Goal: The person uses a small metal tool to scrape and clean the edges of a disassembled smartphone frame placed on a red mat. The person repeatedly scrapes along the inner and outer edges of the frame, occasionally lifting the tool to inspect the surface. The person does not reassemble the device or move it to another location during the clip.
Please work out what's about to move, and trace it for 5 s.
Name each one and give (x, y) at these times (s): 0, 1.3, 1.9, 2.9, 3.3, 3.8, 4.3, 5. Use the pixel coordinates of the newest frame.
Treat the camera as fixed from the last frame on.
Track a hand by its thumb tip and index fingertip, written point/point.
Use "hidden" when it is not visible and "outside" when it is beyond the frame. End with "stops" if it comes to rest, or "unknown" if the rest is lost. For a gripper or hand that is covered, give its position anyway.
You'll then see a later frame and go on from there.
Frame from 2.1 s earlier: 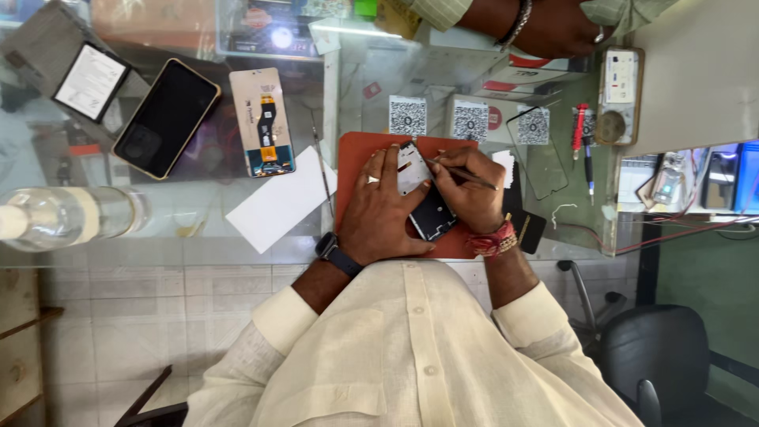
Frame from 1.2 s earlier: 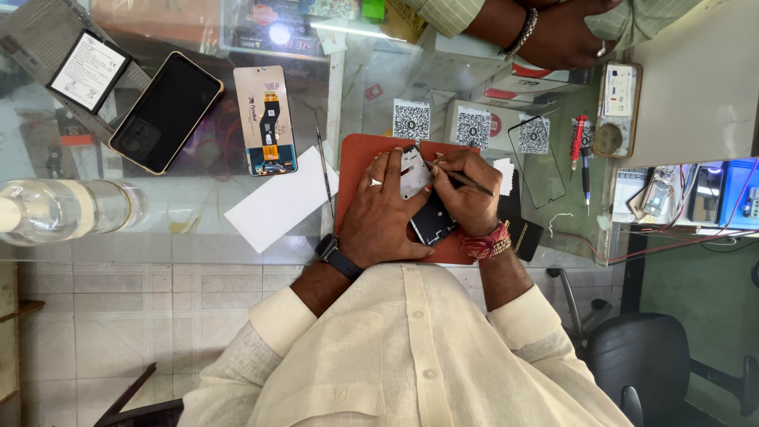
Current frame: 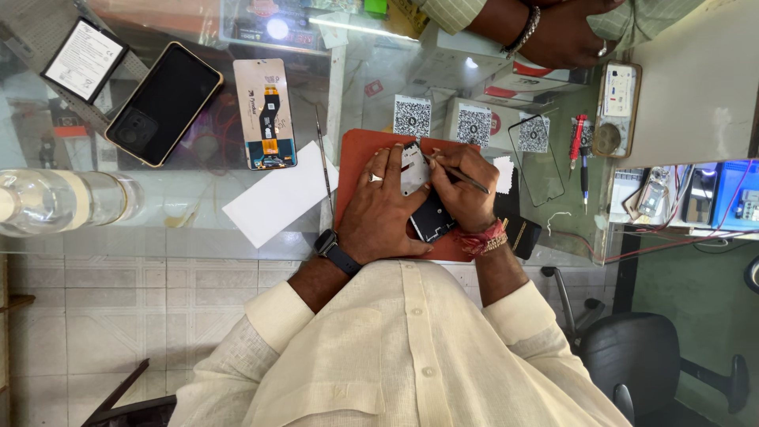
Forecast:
thin metal scraping tool: (458, 174) (479, 166) (436, 148) (448, 154) (422, 170) (465, 153) (477, 164) (456, 199)
right hand: (434, 161)/(441, 161) (451, 153)/(454, 150) (423, 169)/(430, 145) (429, 167)/(438, 161) (429, 177)/(438, 167) (465, 151)/(469, 165) (460, 162)/(455, 155) (437, 184)/(445, 181)

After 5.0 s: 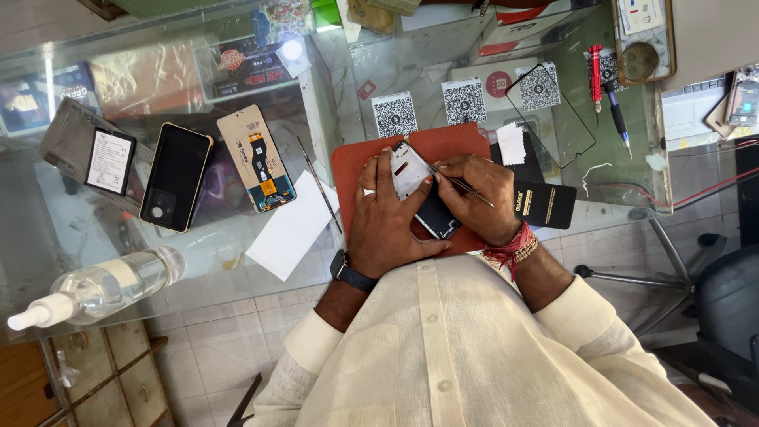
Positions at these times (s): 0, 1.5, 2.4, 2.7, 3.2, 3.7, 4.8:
thin metal scraping tool: (463, 186) (451, 169) (452, 175) (450, 180) (445, 176) (444, 174) (449, 156)
right hand: (439, 176)/(446, 171) (427, 159)/(433, 156) (426, 160)/(431, 157) (426, 165)/(431, 161) (419, 159)/(423, 156) (422, 159)/(427, 159) (421, 148)/(426, 142)

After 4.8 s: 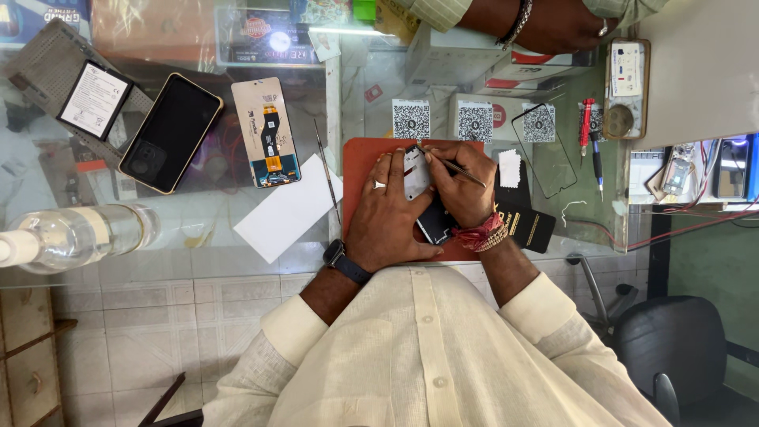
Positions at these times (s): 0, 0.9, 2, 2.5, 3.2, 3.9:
thin metal scraping tool: (454, 168) (467, 167) (401, 149) (407, 150) (454, 136) (405, 154)
right hand: (429, 155)/(434, 151) (440, 153)/(444, 152) (418, 152)/(421, 143) (415, 156)/(423, 148) (442, 146)/(450, 140) (423, 158)/(430, 150)

